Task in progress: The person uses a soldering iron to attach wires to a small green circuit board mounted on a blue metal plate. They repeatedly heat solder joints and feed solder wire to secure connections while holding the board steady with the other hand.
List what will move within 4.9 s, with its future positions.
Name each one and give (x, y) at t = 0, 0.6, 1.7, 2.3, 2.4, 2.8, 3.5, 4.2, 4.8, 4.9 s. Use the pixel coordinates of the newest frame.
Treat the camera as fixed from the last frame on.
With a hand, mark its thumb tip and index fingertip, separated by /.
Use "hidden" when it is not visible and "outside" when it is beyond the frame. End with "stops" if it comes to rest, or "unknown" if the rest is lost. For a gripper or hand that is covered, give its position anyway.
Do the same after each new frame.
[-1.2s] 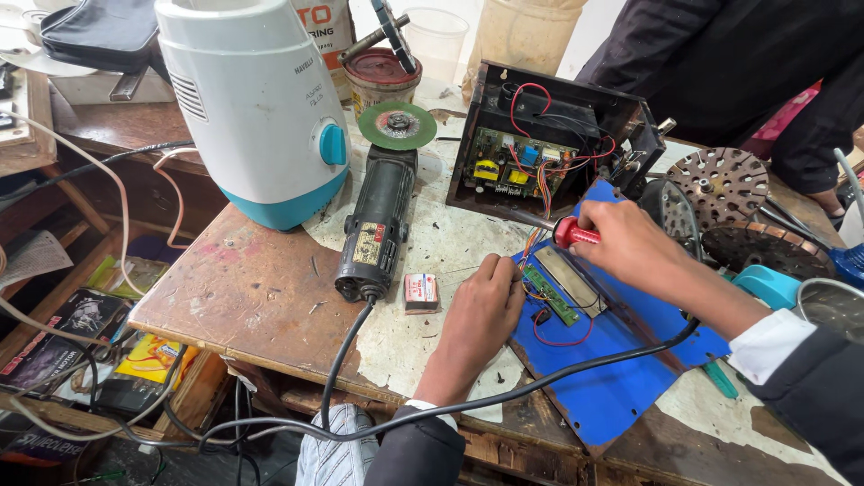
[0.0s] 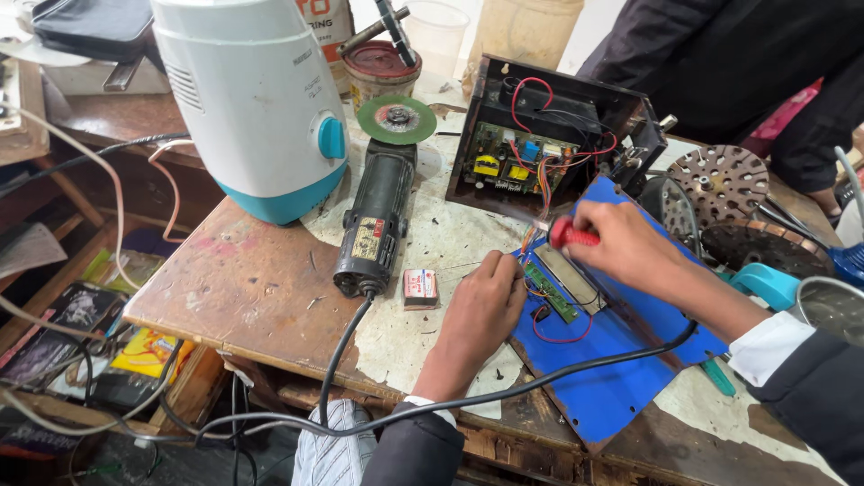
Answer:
red-handled soldering iron: (564, 234) (611, 244) (683, 344) (667, 336) (665, 335) (657, 328) (650, 310) stops
left hand: (523, 282)/(515, 277) (528, 283)/(531, 273) (547, 293)/(548, 280) (537, 295)/(544, 279) (535, 297)/(543, 279) (530, 286)/(533, 273) (516, 287)/(523, 271) (517, 283)/(518, 271) stops
right hand: (566, 253)/(580, 240) (618, 266)/(642, 256) (699, 366)/(718, 356) (679, 355)/(701, 350) (679, 354)/(702, 349) (680, 349)/(697, 345) (695, 332)/(668, 316) (700, 345)/(660, 311) (704, 340)/(663, 317) (706, 338)/(664, 319)

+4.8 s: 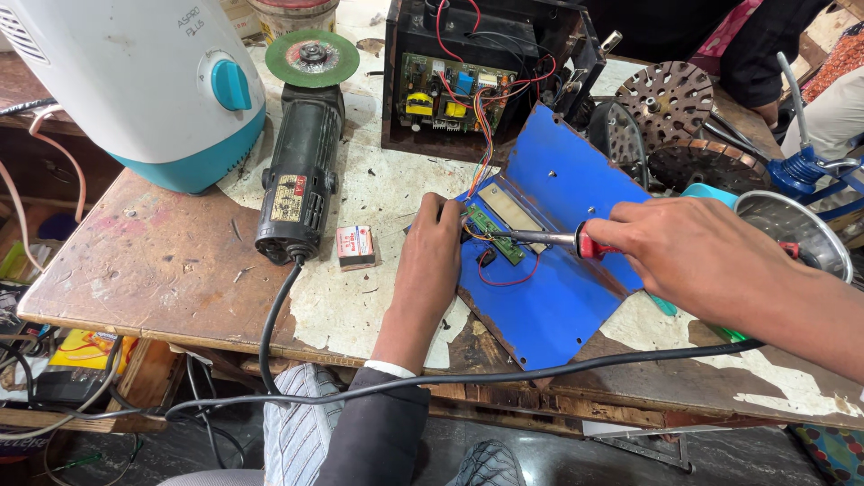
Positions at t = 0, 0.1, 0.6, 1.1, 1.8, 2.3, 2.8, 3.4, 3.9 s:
red-handled soldering iron: (583, 242) (583, 242) (579, 242) (584, 247) (604, 212) (515, 152) (442, 171) stops
left hand: (457, 224)/(455, 213) (457, 223)/(455, 213) (458, 223)/(455, 216) (458, 222)/(455, 218) (463, 221)/(456, 212) (430, 213)/(434, 199) (450, 219)/(453, 207) (463, 222)/(469, 210) (464, 227)/(472, 212)
right hand: (635, 261)/(596, 243) (637, 260)/(598, 245) (629, 264)/(595, 249) (627, 267)/(595, 251) (626, 241)/(623, 218) (521, 182)/(542, 154) (454, 182)/(459, 159) (451, 195)/(456, 166) (462, 193)/(464, 168)

